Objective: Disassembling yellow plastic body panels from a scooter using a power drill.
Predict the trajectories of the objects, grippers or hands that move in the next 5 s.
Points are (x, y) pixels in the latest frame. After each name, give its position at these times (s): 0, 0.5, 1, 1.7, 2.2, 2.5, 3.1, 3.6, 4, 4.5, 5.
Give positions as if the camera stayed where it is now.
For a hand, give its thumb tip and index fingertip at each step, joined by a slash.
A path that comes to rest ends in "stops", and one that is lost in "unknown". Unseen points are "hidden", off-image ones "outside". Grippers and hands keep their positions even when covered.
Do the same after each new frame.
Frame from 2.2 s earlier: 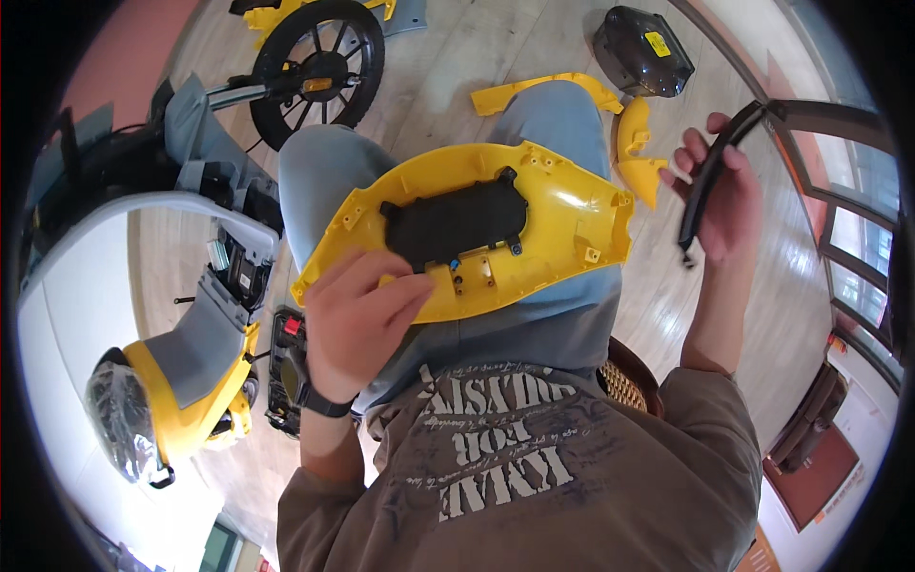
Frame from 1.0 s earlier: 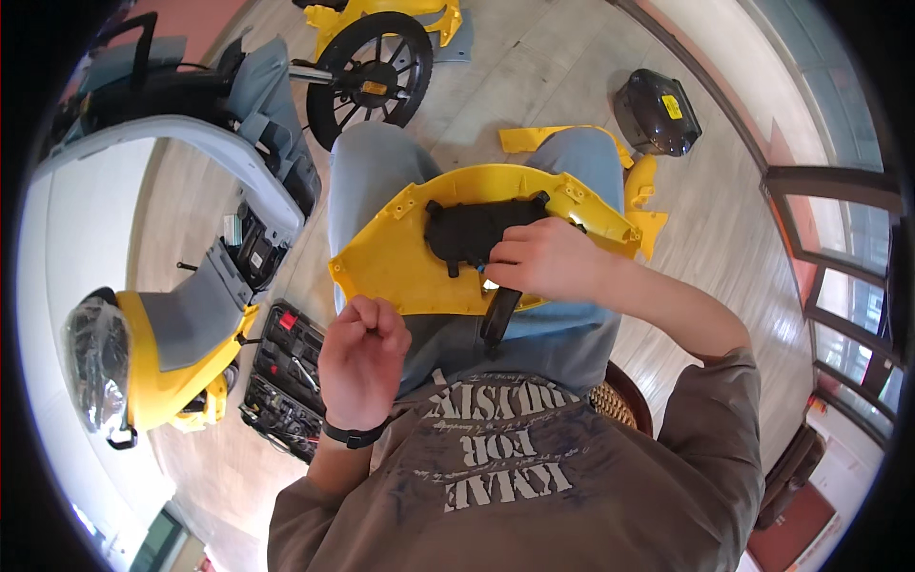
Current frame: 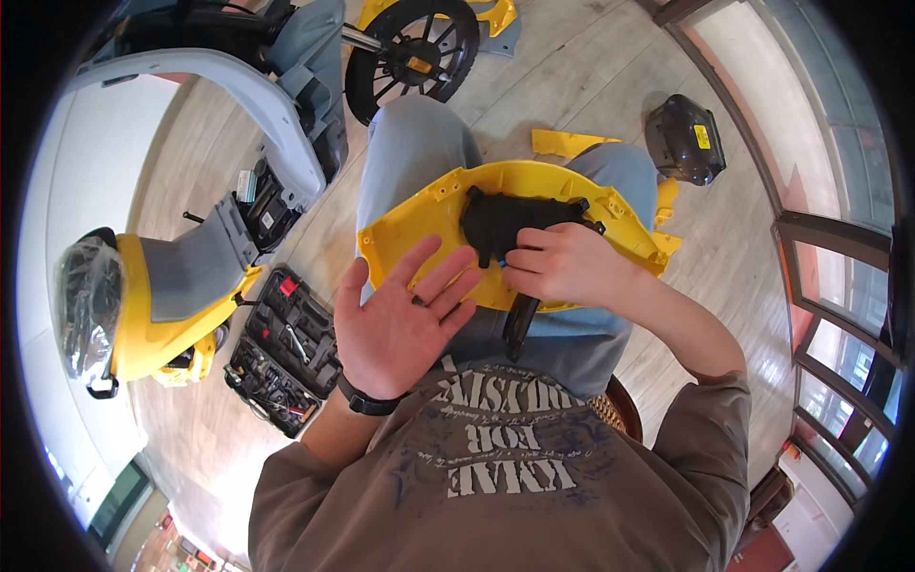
yellow plastic panel with black instrument unit: (509, 233) (510, 233) (509, 234) (518, 229) (529, 239) (519, 234) (513, 269) (514, 273) (510, 277) (525, 271) (526, 272)
curved black trim strip: (532, 293) (533, 291) (539, 290) (522, 359) (570, 153) (539, 157) (522, 194) (522, 196) (514, 198) (533, 197) (527, 200)
left hand: (357, 257)/(432, 235) (375, 272)/(419, 270) (384, 271)/(422, 271) (442, 267)/(493, 275) (423, 198)/(412, 210) (451, 202)/(431, 188) (441, 241)/(429, 226) (457, 247)/(434, 228) (451, 244)/(434, 229) (447, 243)/(430, 228) (443, 242)/(427, 229)
right hand: (533, 281)/(522, 273) (531, 281)/(523, 274) (537, 276)/(522, 271) (501, 348)/(485, 331) (579, 161)/(581, 134) (542, 168)/(539, 148) (537, 200)/(527, 185) (530, 208)/(521, 187) (518, 213)/(516, 189) (616, 215)/(610, 199) (603, 231)/(604, 213)

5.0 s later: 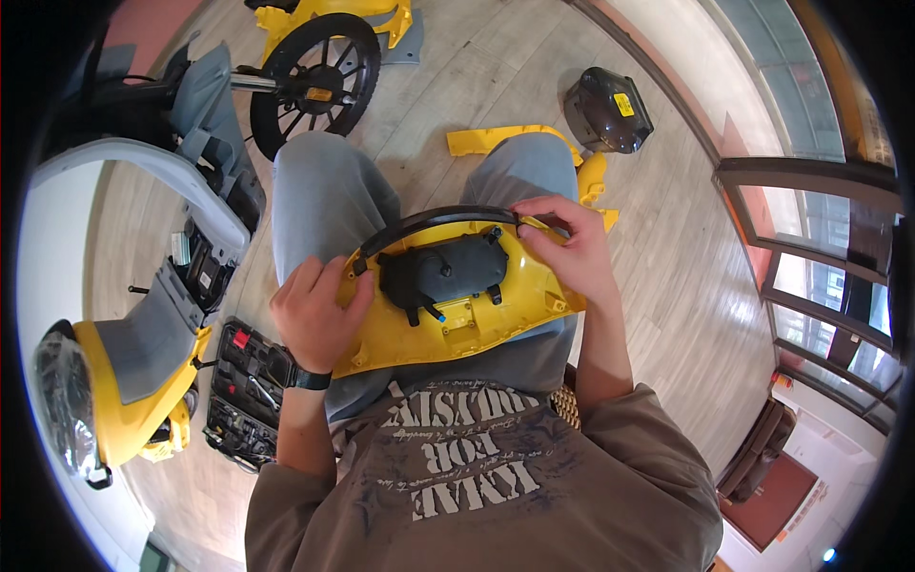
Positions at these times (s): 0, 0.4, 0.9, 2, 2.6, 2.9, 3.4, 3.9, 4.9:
curved black trim strip: (436, 214) (438, 214) (443, 232) stops
left hand: (362, 274)/(344, 265) (363, 274)/(342, 264) (360, 289)/(338, 274) (371, 284)/(351, 268) (369, 286)/(348, 266) (367, 285)/(346, 266) (367, 284)/(345, 266) (369, 284)/(347, 267) (387, 262)/(372, 248)
right hand: (522, 227)/(520, 208) (520, 231)/(522, 207) (528, 257)/(540, 231) (530, 263)/(538, 237) (528, 265)/(533, 236) (528, 264)/(533, 237) (525, 264)/(531, 237) (524, 264)/(531, 235) (513, 247)/(521, 229)

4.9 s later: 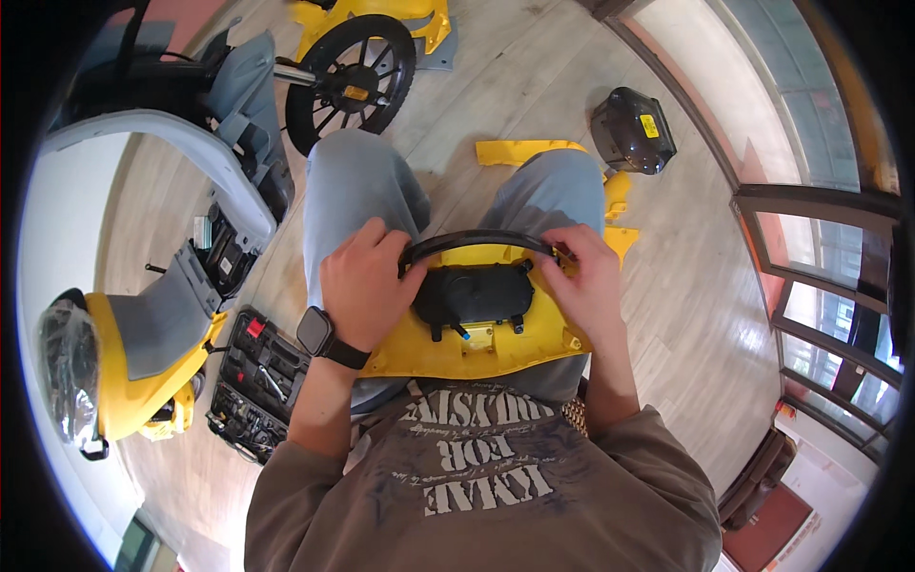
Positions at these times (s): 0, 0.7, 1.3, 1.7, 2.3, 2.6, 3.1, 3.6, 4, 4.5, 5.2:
yellow plastic panel with black instrument unit: (476, 307) (473, 308) (473, 307) (478, 310) (429, 306) (429, 306) (476, 308) stops
curved black trim strip: (478, 237) (476, 235) (473, 237) (492, 253) (555, 231) (533, 237) (472, 235) stops
left hand: (418, 262)/(404, 247) (412, 256)/(404, 247) (411, 261)/(398, 251) (415, 274)/(406, 256) (526, 300)/(510, 295) (484, 300)/(450, 257) (408, 254)/(395, 253) (410, 260)/(403, 250) (407, 257)/(400, 249) stops
right hand: (540, 258)/(549, 240) (535, 256)/(543, 243) (536, 257)/(544, 244) (556, 264)/(566, 246) (546, 282)/(552, 255) (571, 243)/(579, 224) (527, 246)/(530, 227) (530, 253)/(538, 242) (529, 253)/(539, 242) (532, 255)/(542, 243) (532, 261)/(544, 244)

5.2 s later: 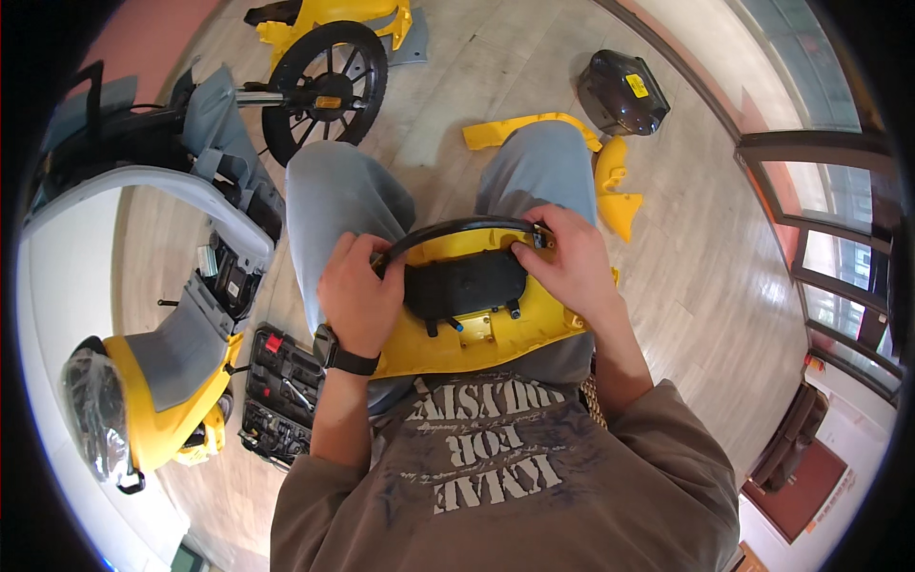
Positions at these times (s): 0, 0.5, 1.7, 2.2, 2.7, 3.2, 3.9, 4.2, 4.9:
small black screw: hidden hidden hidden hidden hidden hidden (484, 311) (485, 311) (546, 296)
left hand: (398, 252)/(386, 250) (393, 257)/(381, 252) (396, 253)/(384, 246) (392, 274)/(369, 259) (395, 273)/(370, 260) (375, 279)/(353, 244) (402, 265)/(510, 256) (412, 266)/(504, 258) (449, 292)/(494, 300)
right hand: (522, 242)/(532, 223) (520, 237)/(530, 226) (520, 241)/(530, 228) (530, 251)/(541, 226) (527, 250)/(537, 224) (529, 254)/(538, 224) (501, 336)/(496, 308) (499, 325)/(496, 303) (550, 299)/(559, 284)

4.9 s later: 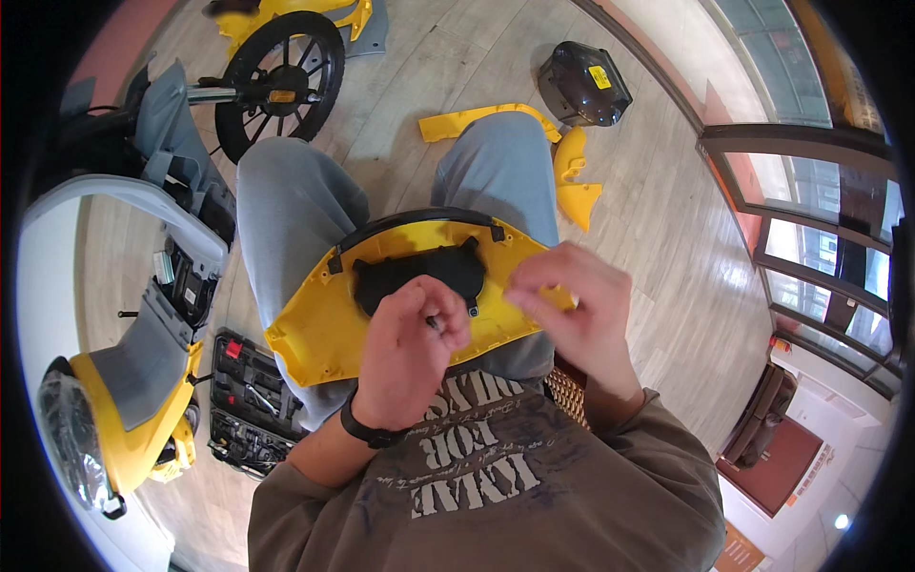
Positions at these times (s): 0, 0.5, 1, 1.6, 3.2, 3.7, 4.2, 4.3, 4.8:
small black screw: (506, 293) (512, 238) (514, 234) (500, 236) stops
left hand: (406, 293)/(453, 299) (456, 277)/(448, 259) (460, 271)/(430, 227) (460, 273)/(431, 229) unknown
right hand: (510, 295)/(520, 280) (518, 241)/(528, 231) (519, 239)/(524, 228) (505, 247)/(510, 233) stops

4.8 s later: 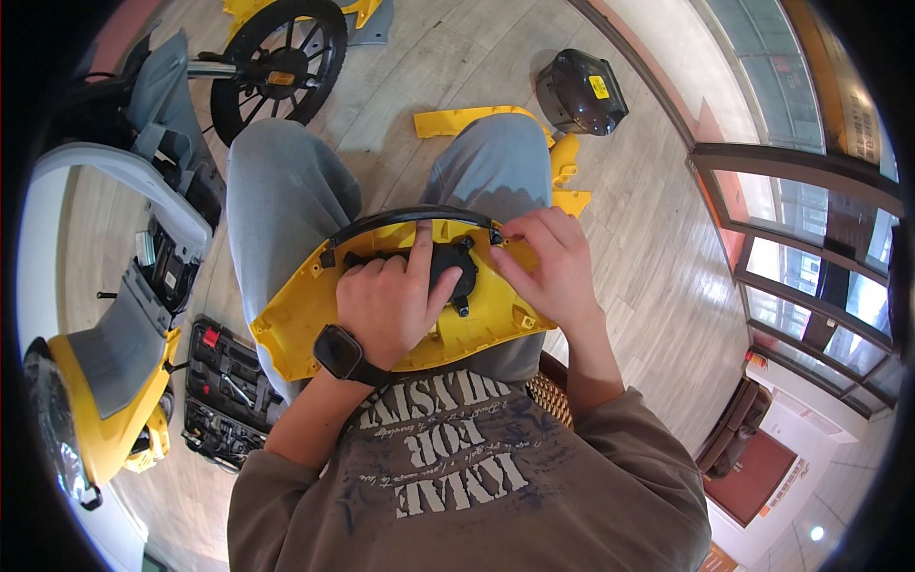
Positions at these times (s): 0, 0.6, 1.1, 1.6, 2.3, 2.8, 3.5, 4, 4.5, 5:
yellow plastic panel with black instrument unit: (415, 289) (415, 289) (415, 288) (414, 288) (414, 289) (432, 293) (477, 279) (448, 283) (415, 290) (411, 294)
curved black trim strip: (407, 213) (408, 213) (408, 212) (408, 211) (402, 212) (385, 215) (430, 207) (418, 209) (405, 218) (416, 219)
black and red cordless drill: hidden hidden hidden hidden hidden (501, 253) (490, 253) (538, 228) (673, 237) (634, 277)
left hand: (451, 274)/(422, 223) (452, 274)/(425, 223) (450, 273)/(422, 222) (450, 273)/(422, 223) (445, 274)/(423, 224) (410, 259)/(397, 215) (474, 251)/(477, 241) (470, 256)/(475, 237) (402, 274)/(393, 228) (410, 274)/(407, 231)
right hand: (499, 247)/(512, 238) (495, 247)/(510, 239) (493, 244)/(509, 238) (495, 243)/(509, 235) (486, 242)/(504, 235) (542, 201)/(546, 206) (473, 272)/(495, 252) (525, 241)/(534, 230) (653, 264)/(650, 242) (637, 318)/(637, 289)

